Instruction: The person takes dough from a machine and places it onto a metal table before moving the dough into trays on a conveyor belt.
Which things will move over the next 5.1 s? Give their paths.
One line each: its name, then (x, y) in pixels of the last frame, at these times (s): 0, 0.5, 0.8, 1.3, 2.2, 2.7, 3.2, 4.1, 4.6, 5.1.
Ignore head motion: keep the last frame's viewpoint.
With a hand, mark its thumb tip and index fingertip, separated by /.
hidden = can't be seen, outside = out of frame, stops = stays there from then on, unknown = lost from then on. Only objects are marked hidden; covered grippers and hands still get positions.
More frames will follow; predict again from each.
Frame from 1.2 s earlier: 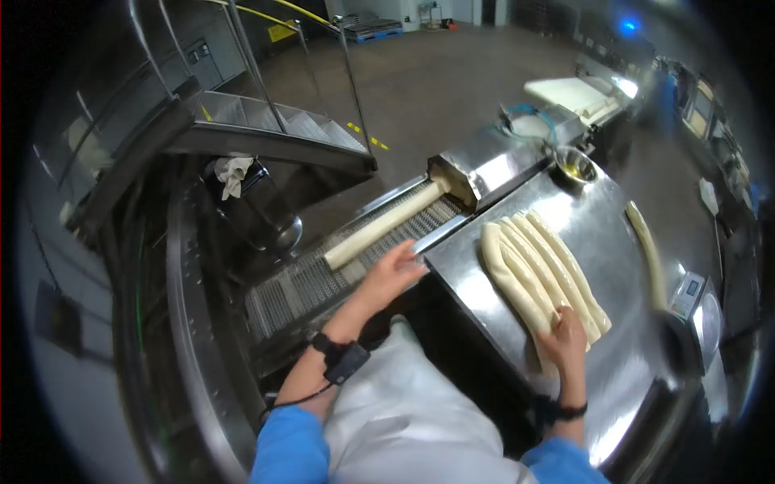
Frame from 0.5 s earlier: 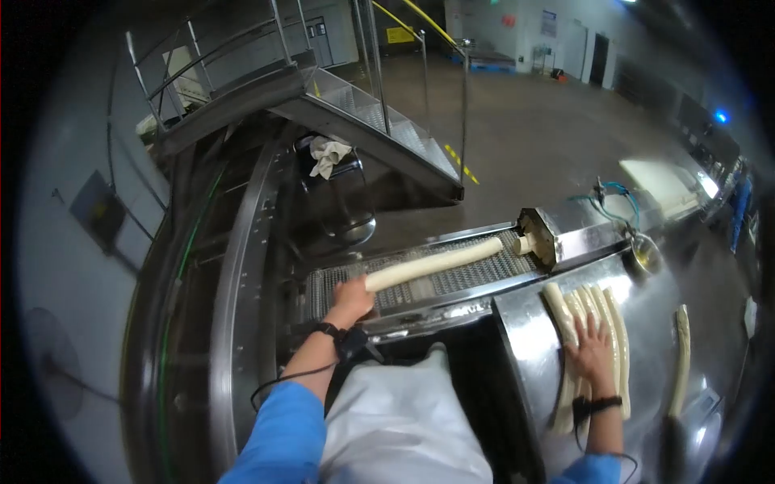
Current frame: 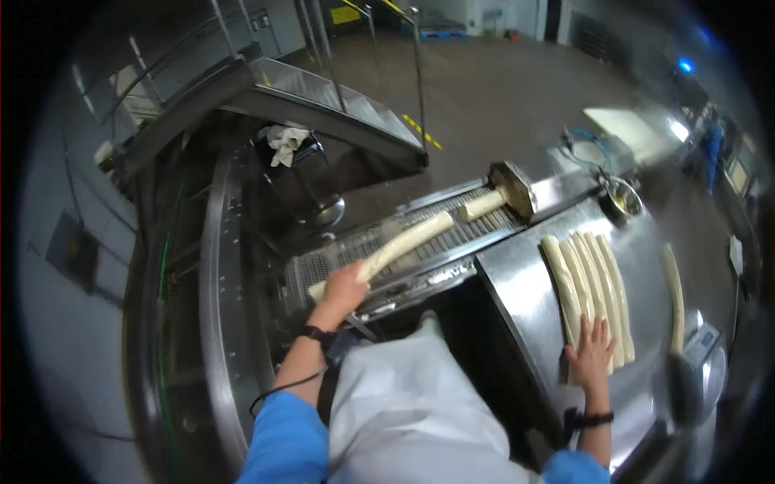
long pale dough log: (390, 250) (364, 265) (388, 275) (590, 294) (712, 366) (714, 366) (716, 361) (633, 290) stops
long pale dough log: (483, 204) (483, 204) (483, 204) (483, 204) (418, 234) (369, 249) (402, 268) (553, 305) (553, 298) (557, 300)
long pale dough log: hidden hidden hidden hidden (627, 232) (627, 232) (627, 232) (627, 232) (627, 232) (382, 240)
left hand: (367, 286)/(363, 262) (318, 300)/(307, 288) (397, 306)/(393, 299) (527, 274)/(536, 267) (380, 268)/(380, 246) (338, 275)/(331, 270) (410, 269)/(406, 250) (533, 350)/(537, 327) (418, 278)/(414, 253) (345, 283)/(336, 262)
right hand: (568, 353)/(586, 317) (582, 373)/(604, 342) (537, 338)/(552, 311) (569, 325)/(568, 318) (706, 378)/(713, 374) (717, 392)/(726, 388) (705, 366)/(711, 367) (506, 319)/(499, 296) (551, 312)/(557, 278) (566, 371)/(610, 352)

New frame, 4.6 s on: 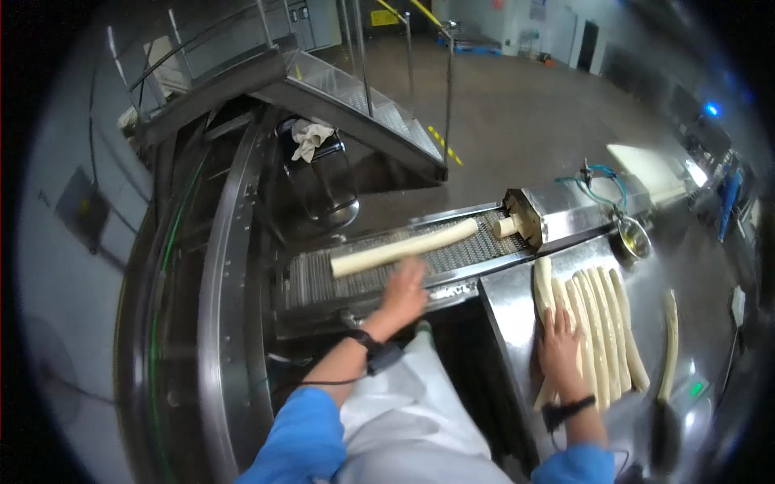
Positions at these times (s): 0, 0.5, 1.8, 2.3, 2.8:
long pale dough log: (404, 248) (386, 255) (520, 307) (538, 334) (536, 323)
long pale dough log: (506, 226) (506, 226) (506, 226) (428, 245) (405, 261)
left hand: (420, 292)/(420, 266) (349, 285)/(343, 263) (471, 277)/(490, 282) (379, 272)/(369, 253) (368, 293)/(363, 270)
right hand: (545, 342)/(555, 310) (551, 402)/(598, 389) (540, 370)/(556, 350) (544, 397)/(580, 377) (540, 349)/(559, 324)

